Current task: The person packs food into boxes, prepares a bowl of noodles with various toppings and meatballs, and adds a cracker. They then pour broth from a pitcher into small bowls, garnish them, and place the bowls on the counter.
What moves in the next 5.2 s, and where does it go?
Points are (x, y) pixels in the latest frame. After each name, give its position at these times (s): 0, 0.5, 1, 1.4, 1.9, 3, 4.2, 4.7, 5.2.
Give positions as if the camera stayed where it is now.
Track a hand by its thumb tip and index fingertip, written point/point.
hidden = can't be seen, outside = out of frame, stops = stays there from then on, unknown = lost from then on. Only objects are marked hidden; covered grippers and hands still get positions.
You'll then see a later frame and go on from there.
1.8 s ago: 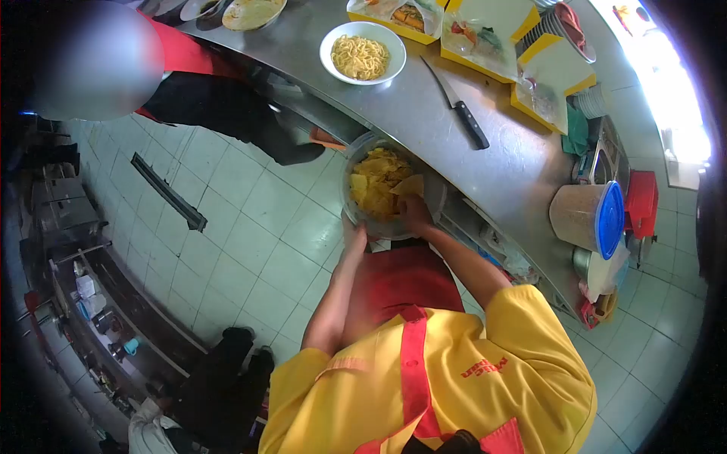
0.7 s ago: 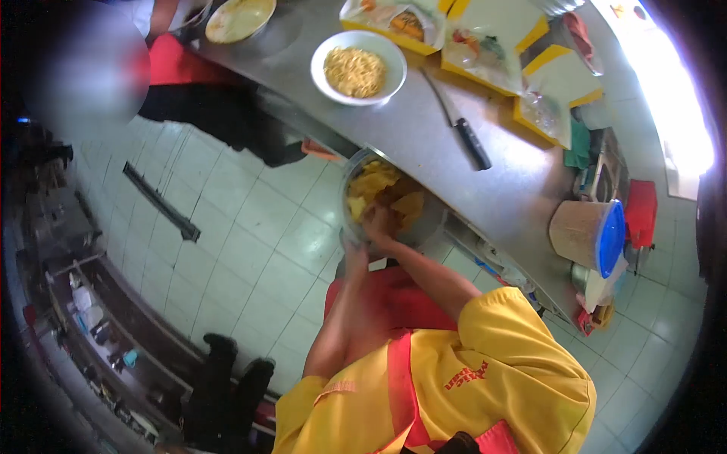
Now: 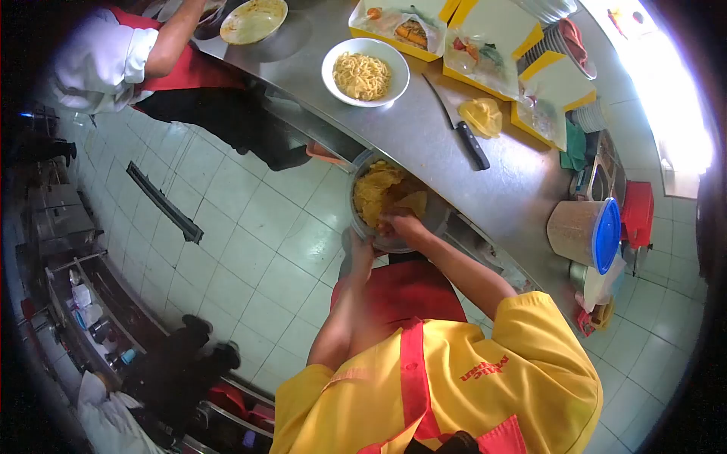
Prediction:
fried wonton cracker: (480, 116) (480, 116) (480, 116) (480, 116) (479, 121) (488, 62) stops
fried wonton cracker: hidden hidden hidden (508, 145) (536, 113) stops
red sauce packet: hidden hidden hidden hidden hidden hidden hidden (219, 98) outside
left hand: (371, 230)/(357, 217) (373, 232)/(359, 217) (379, 209)/(367, 195) (385, 181)/(380, 176) (443, 134)/(437, 143) (266, 121)/(268, 124) (288, 78)/(287, 79) (223, 79)/(227, 87) outside
right hand: (384, 207)/(381, 209) (391, 200)/(393, 200) (422, 197)/(423, 195) (531, 164)/(525, 163) (511, 132)/(513, 124) (386, 70)/(384, 70) (226, 103)/(232, 106) (302, 7)/(307, 12) (426, 51)/(422, 66)

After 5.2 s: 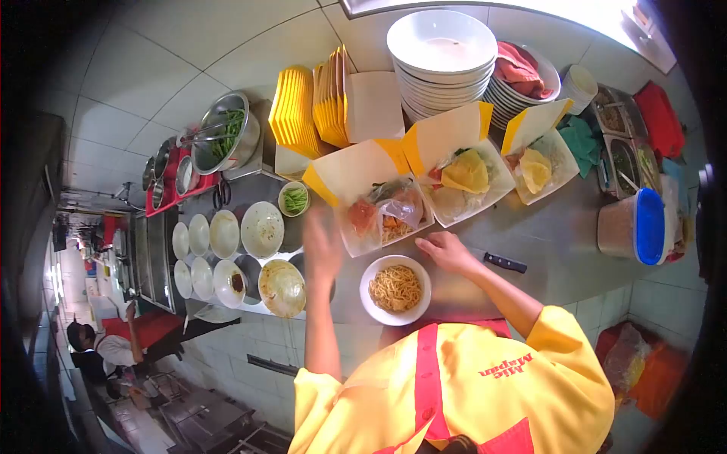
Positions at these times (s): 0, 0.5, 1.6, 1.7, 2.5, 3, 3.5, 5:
fried wonton cracker: (466, 173) (466, 173) (466, 173) (466, 173) (547, 170) outside outside hidden
fried wonton cracker: (535, 170) (535, 170) (535, 170) (535, 170) (535, 170) (535, 170) (535, 170) (609, 9)
yellow takeaway box: (373, 202) (367, 198) outside stops
yellow takeaway box: (457, 168) (457, 168) (457, 168) (457, 168) (537, 158) outside outside outside
small yellow takeaway box: (538, 157) (538, 157) (538, 157) (538, 157) (538, 157) (538, 157) (538, 157) outside
red sauce packet: (361, 216) (354, 217) outside stops
left hand: (342, 218)/(334, 206) (315, 185)/(317, 175) outside outside (524, 82)/(522, 72) outside (514, 158)/(492, 142) (615, 83)/(602, 67)
right hand: (418, 239)/(424, 245) (407, 223)/(399, 230) (549, 146)/(549, 158) (511, 205)/(516, 220) (578, 205)/(557, 217) (597, 1)/(593, 17) (558, 187)/(562, 195) (628, 14)/(624, 19)

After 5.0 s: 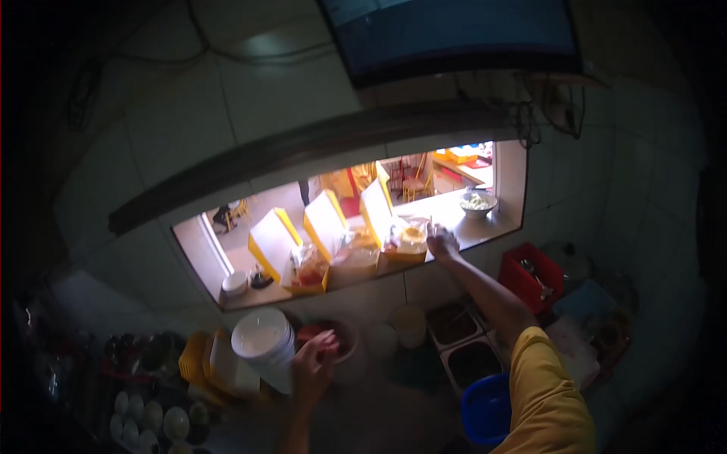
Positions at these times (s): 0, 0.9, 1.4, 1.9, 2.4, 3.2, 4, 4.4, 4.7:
small yellow takeaway box: (398, 227) (417, 216) stops
white bowl of noodles: hidden outside (360, 445) (417, 372) (427, 354) (433, 345) (421, 358) (397, 398) (399, 397)
metal spoon: (444, 325) (444, 325) (453, 320) (459, 318) (465, 315) (443, 330) (440, 322) (456, 320) (457, 322)
left hand: (329, 342)/(327, 333) outside outside (386, 381)/(388, 382) (399, 357)/(403, 358) (406, 348)/(411, 346) (391, 366)/(396, 363) (369, 405)/(374, 404) (371, 405)/(377, 405)
right hand: (429, 224)/(434, 228) (444, 362)/(452, 350) (466, 323)/(464, 321) (461, 326)/(461, 324) (469, 315)/(469, 314) (457, 333)/(458, 333) (455, 326)/(454, 325) (468, 319)/(467, 318) (433, 335)/(428, 335)

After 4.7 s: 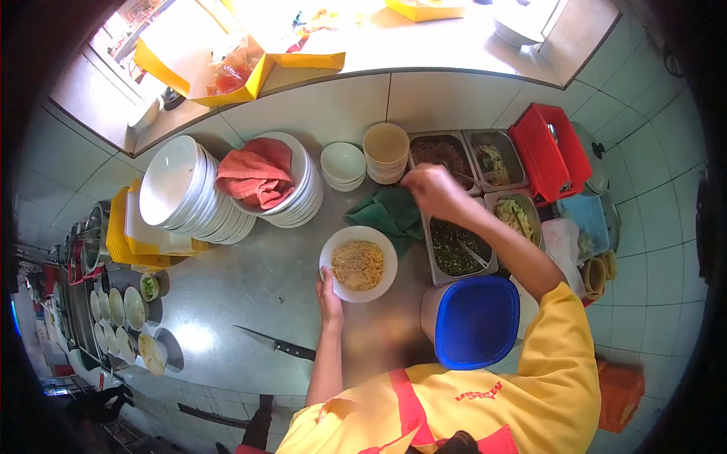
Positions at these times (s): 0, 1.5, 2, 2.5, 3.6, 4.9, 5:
white bowl of noodles: (358, 263) (342, 283) (346, 293) hidden (353, 276) (396, 227) (389, 236)
metal spoon: (457, 174) hidden hidden hidden (446, 167) (443, 166) (453, 164)
left hand: (323, 266)/(330, 260) (306, 289)/(316, 278) (313, 293)/(330, 294) unknown
right hand: (419, 182)/(411, 178) (451, 190)/(443, 182) unknown

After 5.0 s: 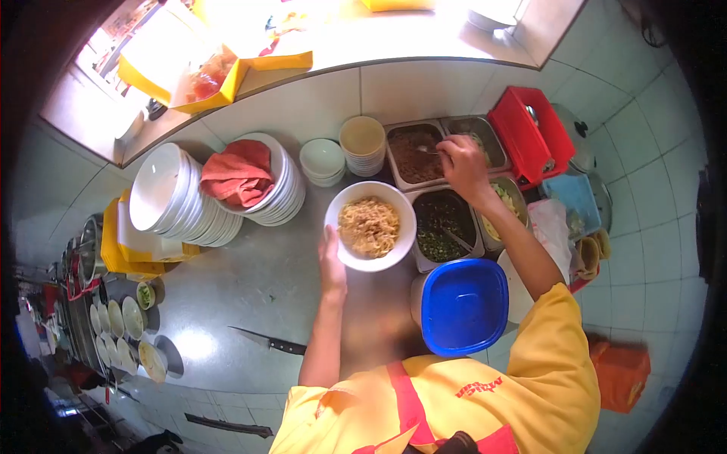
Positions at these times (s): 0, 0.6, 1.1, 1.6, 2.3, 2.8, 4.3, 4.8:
white bowl of noodles: (370, 226) (372, 255) (376, 258) (361, 276) (360, 304) hidden (358, 303) (358, 303)
metal spoon: (456, 237) (435, 230) (403, 245) (403, 210) (441, 226) stops
blue plastic lid: (465, 306) (465, 306) (465, 306) (465, 306) (465, 306) (362, 312) (314, 300) (302, 300)
metal spoon: hidden hidden hidden hidden hidden (453, 341) (455, 320) (472, 299)
left hand: (327, 225)/(338, 216) (331, 252)/(343, 243) (332, 251)/(345, 239) (317, 270)/(329, 256) (331, 293)/(325, 286) (326, 338)/(324, 321) (294, 309)/(311, 296) (282, 318)/(298, 297)
right hand: (439, 152)/(444, 147) (451, 232)/(449, 230) (425, 250)/(418, 245) (421, 229)/(419, 225) (448, 254)/(464, 259) (480, 290)/(490, 285) (466, 323)/(462, 317) (489, 303)/(487, 302)

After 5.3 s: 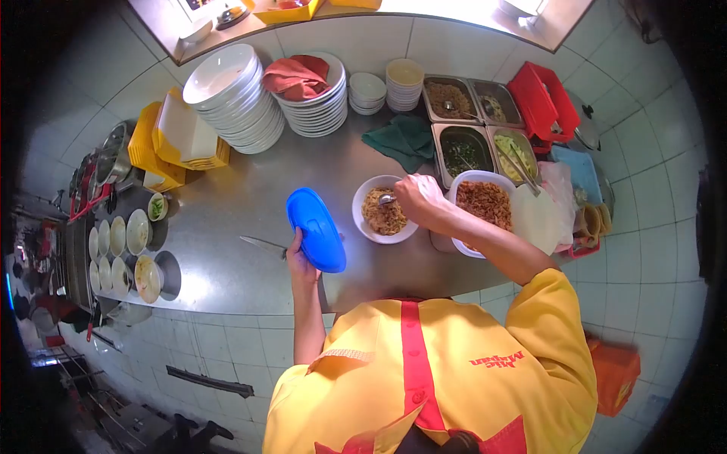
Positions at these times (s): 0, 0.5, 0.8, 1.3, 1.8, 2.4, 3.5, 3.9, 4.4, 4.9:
white bowl of noodles: (385, 209) (385, 209) (385, 209) (385, 209) (385, 209) (364, 212) (458, 301) (488, 299) (513, 302) (536, 286)
blue plastic lid: (316, 230) (337, 219) (439, 207) (485, 207) (488, 214) stops
metal spoon: (390, 199) (421, 166) (505, 220) hidden hidden hidden hidden hidden hidden hidden
metal tongs: (519, 168) (519, 168) (519, 168) (519, 168) (519, 168) (520, 161) (561, 225) (569, 239) (564, 232) (597, 229)
left hand: (296, 225)/(311, 209) (304, 214)/(317, 205) (404, 193)/(398, 176) (469, 205)/(451, 168) (416, 200)/(396, 184) (361, 230)/(357, 222) (451, 315)/(442, 305) (480, 307)/(471, 297) (508, 310)/(500, 300) (534, 295)/(525, 287)
right hand: (408, 195)/(408, 192) (446, 183)/(444, 177) (512, 205)/(509, 197) (518, 208)/(528, 187) (528, 209)/(534, 201) (530, 172)/(535, 168) (581, 230)/(579, 221) (582, 250)/(583, 250) (570, 244)/(571, 242) (605, 225)/(608, 224)

